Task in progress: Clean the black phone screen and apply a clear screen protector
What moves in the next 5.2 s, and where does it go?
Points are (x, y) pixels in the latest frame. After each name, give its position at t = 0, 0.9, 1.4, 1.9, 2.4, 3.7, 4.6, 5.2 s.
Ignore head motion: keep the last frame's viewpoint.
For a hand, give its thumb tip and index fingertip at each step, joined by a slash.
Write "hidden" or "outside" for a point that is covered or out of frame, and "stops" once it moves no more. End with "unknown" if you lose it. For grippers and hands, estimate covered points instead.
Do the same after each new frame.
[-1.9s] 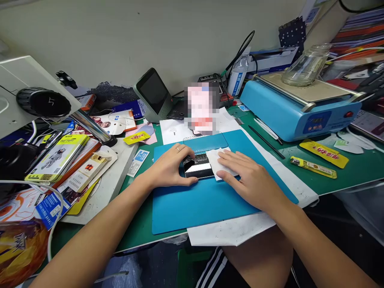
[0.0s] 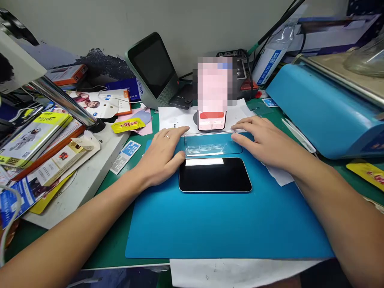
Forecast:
clear screen protector: (212, 144) (213, 148) (215, 164) (214, 169) (214, 171) (213, 172) (216, 174) (217, 175)
left hand: (182, 151)/(191, 129) (178, 148)/(186, 131) (193, 164)/(196, 156) (196, 186)/(194, 157) (193, 195)/(190, 162) stops
right hand: (233, 134)/(230, 130) (239, 129)/(238, 142) (234, 170)/(220, 163) (229, 182)/(213, 160) (225, 190)/(208, 163) (222, 191)/(205, 167) (236, 142)/(235, 153) (237, 148)/(258, 168)

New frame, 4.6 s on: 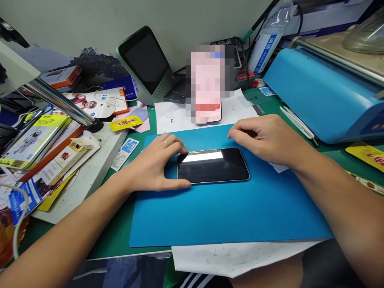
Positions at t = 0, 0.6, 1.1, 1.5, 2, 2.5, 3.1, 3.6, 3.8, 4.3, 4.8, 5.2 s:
white cleaning wipe: (279, 167) (279, 167) (279, 167) (279, 167) (279, 167) (279, 167) (279, 167) (279, 167) (279, 167) (266, 150) (192, 165) (190, 167)
clear screen protector: (213, 165) (213, 165) (213, 165) (212, 165) (211, 165) (204, 165) (207, 165) (210, 166) (205, 166) stops
right hand: (231, 132)/(231, 143) (232, 138)/(254, 156) unknown

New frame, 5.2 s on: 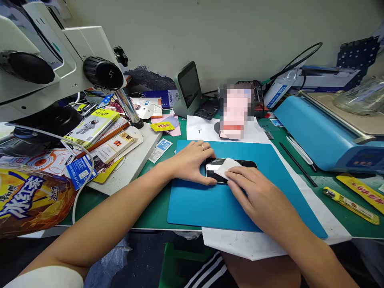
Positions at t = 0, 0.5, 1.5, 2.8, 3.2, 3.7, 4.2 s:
white cleaning wipe: (227, 168) (252, 169) (252, 162) (251, 177) (241, 159) (214, 159) (253, 173)
left hand: (217, 184)/(215, 163) (217, 184)/(216, 163) (217, 183)/(217, 163) (218, 184)/(216, 163) (217, 183)/(218, 160) (214, 180)/(222, 152) (217, 184)/(219, 161)
right hand: (231, 181)/(224, 175) (258, 180)/(248, 175) (255, 170)/(245, 169) (260, 196)/(246, 182) (246, 172)/(237, 164) (215, 173)/(206, 167) (263, 190)/(247, 176)

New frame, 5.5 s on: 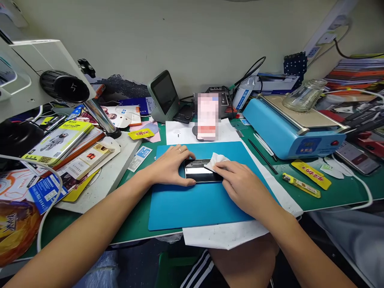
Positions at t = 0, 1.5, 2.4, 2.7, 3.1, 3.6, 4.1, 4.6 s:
white cleaning wipe: (217, 162) (202, 168) (237, 151) (240, 154) stops
clear screen protector: (205, 170) (205, 170) (205, 170) (193, 170) (192, 170) (195, 177) (230, 166) (230, 166)
left hand: (196, 183)/(196, 161) (195, 184)/(198, 156) (193, 182)/(195, 159) (193, 183)/(196, 149) (193, 179)/(200, 150) (196, 181)/(198, 156) stops
right hand: (226, 175)/(211, 170) (207, 182)/(195, 177) (233, 149)/(230, 146) (193, 162)/(187, 162) (190, 167)/(185, 162) (185, 162)/(183, 163) (182, 171)/(183, 162) (183, 170)/(184, 161)

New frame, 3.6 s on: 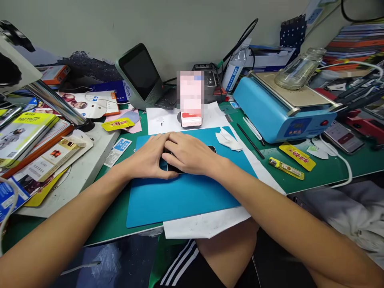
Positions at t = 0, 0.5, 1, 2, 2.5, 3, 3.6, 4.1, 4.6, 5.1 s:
white cleaning wipe: (228, 139) (228, 139) (228, 139) (228, 139) (226, 137) (227, 133) (209, 142) (214, 142) (203, 165) (209, 153)
clear screen protector: (174, 167) (215, 153) (214, 153) (190, 158) (186, 141) stops
left hand: (178, 171)/(180, 144) (178, 173)/(181, 144) (180, 173)/(181, 146) (179, 167)/(182, 135) (166, 134)/(172, 134) (173, 143)/(174, 125) (166, 142)/(171, 142) (178, 182)/(183, 148) (180, 180)/(184, 149) (180, 179)/(184, 146)
right hand: (163, 152)/(164, 152) (157, 163)/(164, 151) (157, 162)/(165, 151) (210, 123)/(203, 132) (222, 137)/(220, 132) (229, 129)/(224, 127) (220, 153)/(212, 150) (223, 139)/(220, 142) (201, 182)/(199, 164) (188, 181)/(200, 149)

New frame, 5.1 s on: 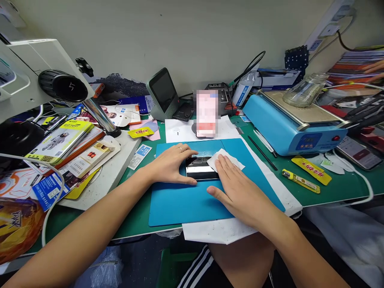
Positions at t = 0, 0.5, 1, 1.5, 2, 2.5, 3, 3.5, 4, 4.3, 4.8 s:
white cleaning wipe: (224, 162) (198, 162) (228, 165) (233, 172) (213, 159) (223, 162) (234, 176) (232, 174) (231, 170) (229, 172) (229, 177)
left hand: (198, 185)/(201, 155) (195, 162)/(199, 145) (195, 161)/(199, 150) (198, 187)/(200, 152) (200, 181)/(200, 152) (196, 171)/(199, 149) (195, 167)/(200, 149) stops
right hand: (206, 187)/(214, 158) (179, 201)/(183, 166) (214, 193)/(219, 162) (215, 205)/(222, 169) (191, 187)/(201, 157) (208, 185)/(214, 159) (217, 204)/(222, 174) (214, 195)/(219, 171) (215, 188)/(221, 168) (217, 188)/(220, 175) (217, 192)/(222, 180)

